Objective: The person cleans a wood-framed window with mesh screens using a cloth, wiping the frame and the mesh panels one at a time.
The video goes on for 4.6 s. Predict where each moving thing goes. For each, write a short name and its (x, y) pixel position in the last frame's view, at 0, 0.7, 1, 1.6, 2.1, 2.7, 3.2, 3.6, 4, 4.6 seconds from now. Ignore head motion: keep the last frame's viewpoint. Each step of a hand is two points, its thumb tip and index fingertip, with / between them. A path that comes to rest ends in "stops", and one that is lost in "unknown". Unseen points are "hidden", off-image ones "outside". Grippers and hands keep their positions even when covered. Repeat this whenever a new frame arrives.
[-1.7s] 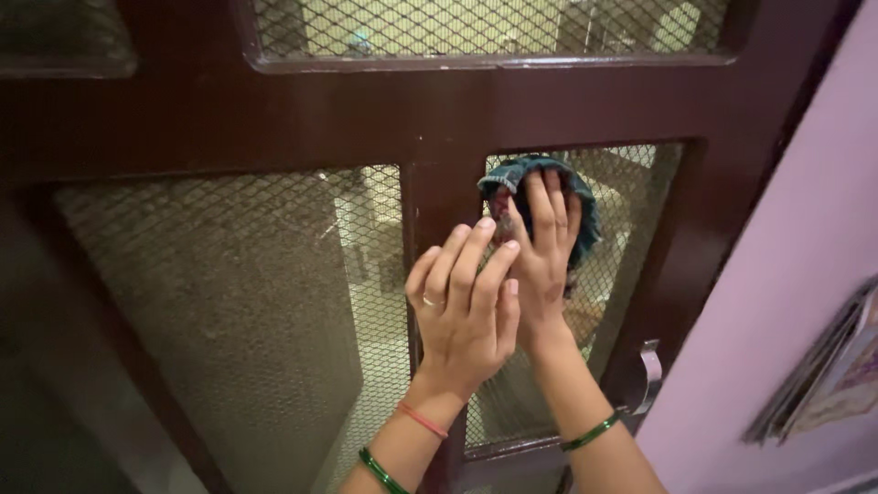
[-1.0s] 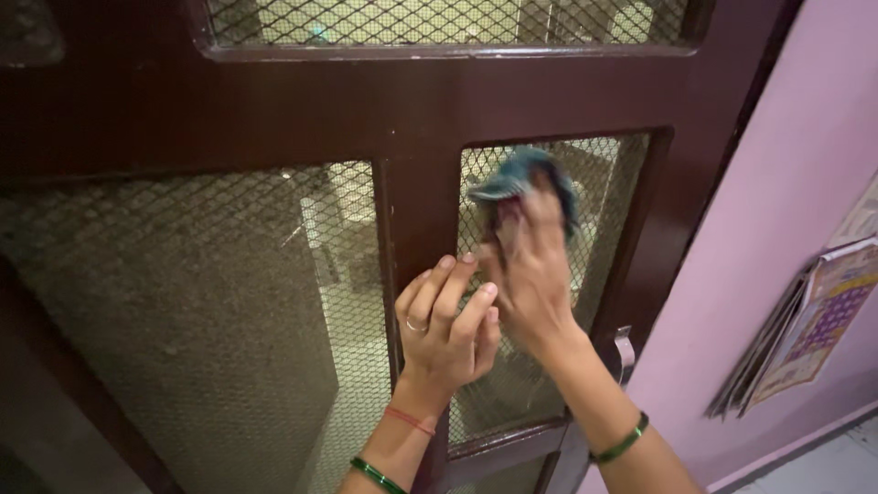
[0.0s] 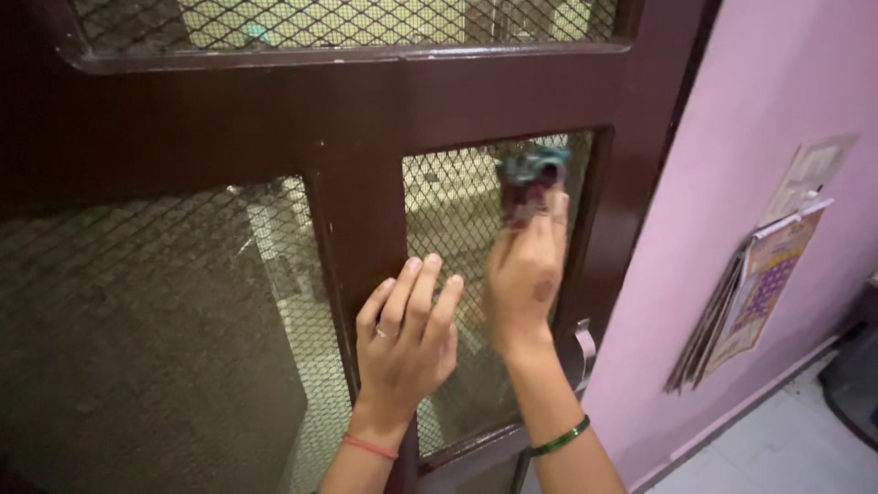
teal and red patterned cloth: (532, 182) (573, 177) (560, 244) (543, 387) (559, 206) (528, 252) (532, 322) (492, 214) (491, 320) (476, 219)
left hand: (442, 308)/(455, 275) (441, 309)/(454, 279) (442, 352)/(452, 322) (441, 350)/(446, 323) (439, 351)/(445, 326) (439, 349)/(445, 326) (442, 350)/(447, 323) (439, 352)/(445, 327) (445, 353)/(447, 327) (446, 370)/(447, 350)
right hand: (510, 226)/(531, 192) (542, 211)/(567, 173) (536, 277)/(564, 247) (542, 387)/(544, 382) (513, 244)/(534, 225) (513, 286)/(510, 272) (526, 349)/(522, 336) (445, 257)/(459, 220) (487, 358)/(476, 331) (428, 266)/(433, 222)

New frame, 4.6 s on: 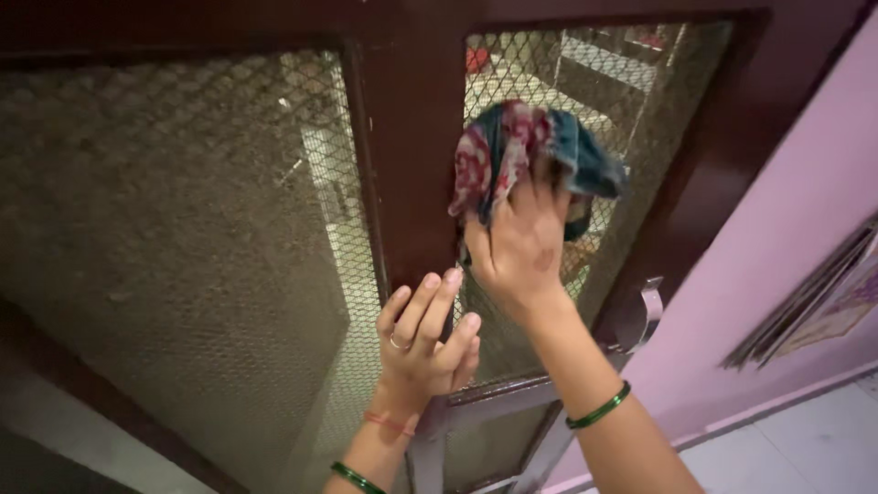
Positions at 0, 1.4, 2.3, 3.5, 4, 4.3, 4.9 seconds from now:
teal and red patterned cloth: (532, 162) (564, 259) (539, 372) (575, 354) (569, 385) (585, 381) (522, 397)
left hand: (472, 333)/(475, 313) (475, 351)/(482, 333) stops
right hand: (467, 213)/(478, 161) (504, 297)/(548, 256) (534, 401)/(526, 367) (565, 378)/(569, 346) (568, 412)/(569, 408) (586, 400)/(589, 384) (498, 435)/(502, 396)

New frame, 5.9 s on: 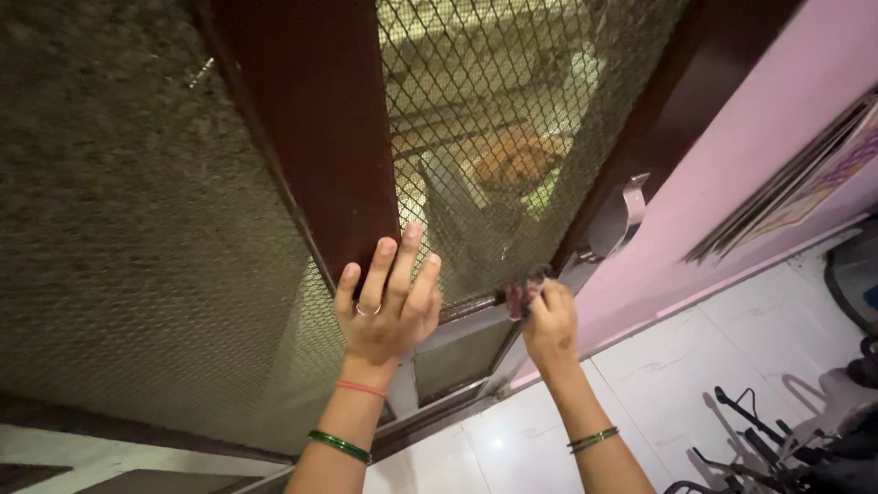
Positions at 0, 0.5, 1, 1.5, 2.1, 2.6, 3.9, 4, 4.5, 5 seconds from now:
teal and red patterned cloth: (527, 291) (552, 190) (528, 276) (473, 226) (454, 278) (451, 323) outside outside outside outside
left hand: (429, 275)/(433, 255) (429, 280)/(430, 261) (429, 275)/(433, 260) (431, 322)/(431, 298) (436, 319)/(430, 283) (447, 334)/(434, 296) outside outside outside outside
right hand: (531, 300)/(529, 291) (496, 216)/(545, 175) (509, 297)/(511, 280) (436, 259)/(444, 225) (420, 301)/(432, 287) (449, 339)/(457, 315) outside/(113, 490) outside/(110, 493) outside outside

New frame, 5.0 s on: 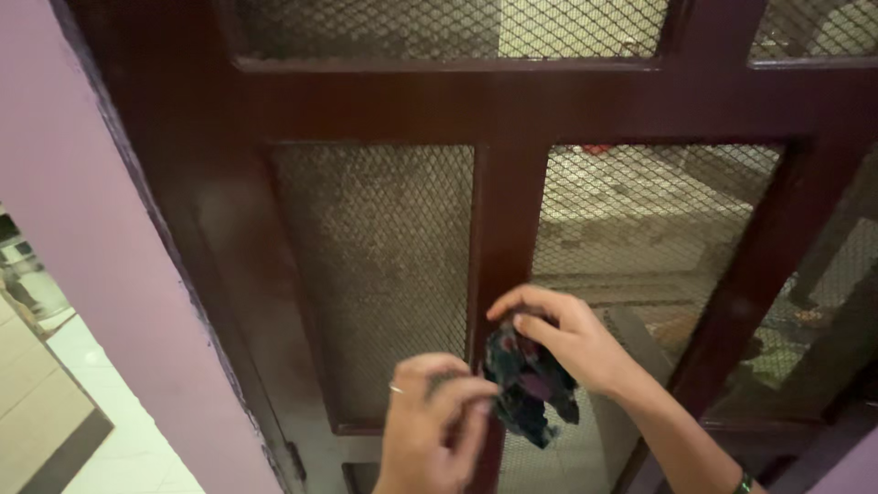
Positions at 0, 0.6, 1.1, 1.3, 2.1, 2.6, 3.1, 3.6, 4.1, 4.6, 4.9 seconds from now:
teal and red patterned cloth: (527, 380) (573, 37) outside outside (540, 57) (501, 47) outside outside (457, 1) outside outside
left hand: (485, 400)/(486, 387) (568, 80)/(564, 20) (710, 10)/outside (677, 10)/outside (526, 56)/(553, 61) (467, 54)/(493, 42) outside (616, 16)/outside outside outside outside
right hand: (518, 324)/(498, 320) outside (758, 2)/outside (751, 9)/outside (681, 30)/outside (690, 34)/outside (698, 29)/outside (699, 30)/(716, 1) stops

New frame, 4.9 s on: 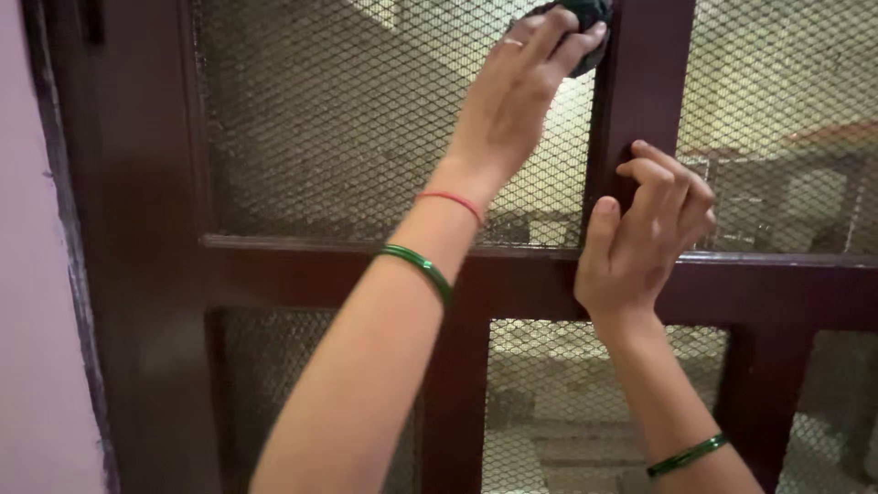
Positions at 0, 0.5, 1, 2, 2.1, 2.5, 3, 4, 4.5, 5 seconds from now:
teal and red patterned cloth: (571, 33) (368, 90) (375, 37) outside outside outside outside (195, 149) (235, 68) (235, 149)
left hand: (537, 74)/(586, 19) (348, 105)/(380, 100) unknown
right hand: (607, 192)/(619, 176) (611, 195)/(624, 174) (580, 197)/(610, 158) (595, 195)/(614, 153) (596, 194)/(620, 152) (490, 178)/(510, 147) (453, 182)/(469, 165) (467, 192)/(473, 177) (457, 188)/(470, 174) (463, 190)/(478, 177)

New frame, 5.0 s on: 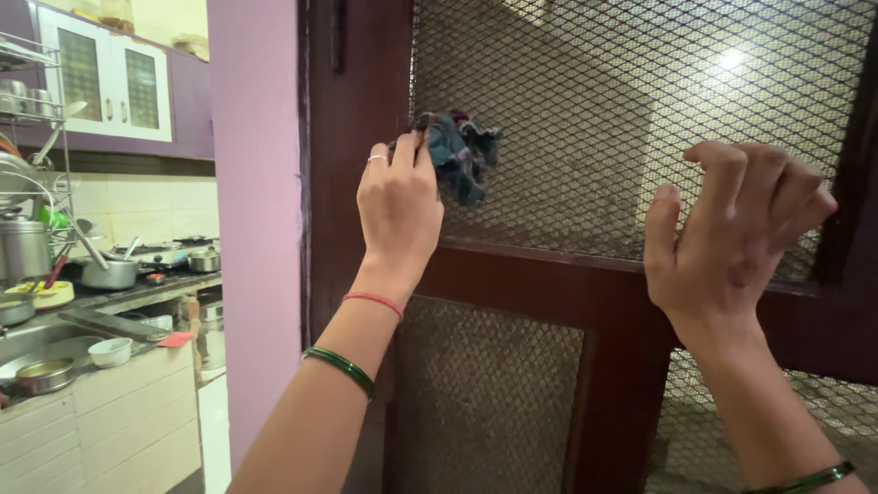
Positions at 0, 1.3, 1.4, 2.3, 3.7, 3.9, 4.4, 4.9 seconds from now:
teal and red patterned cloth: (456, 155) (486, 125) (498, 148) (538, 86) (583, 120) (583, 189) (594, 58) (584, 155)
left hand: (416, 172)/(422, 135) (475, 170)/(503, 130) (485, 190)/(515, 153) (538, 122)/(560, 92) (585, 155)/(631, 117) (571, 215)/(623, 184) (636, 93)/(649, 42) (572, 187)/(611, 160)
right hand: (673, 195)/(694, 182) (693, 180)/(716, 163) (693, 180)/(715, 167) (699, 175)/(723, 157) (742, 182)/(756, 159) (745, 178)/(769, 171) (796, 187)/(810, 172) (813, 197)/(816, 182)

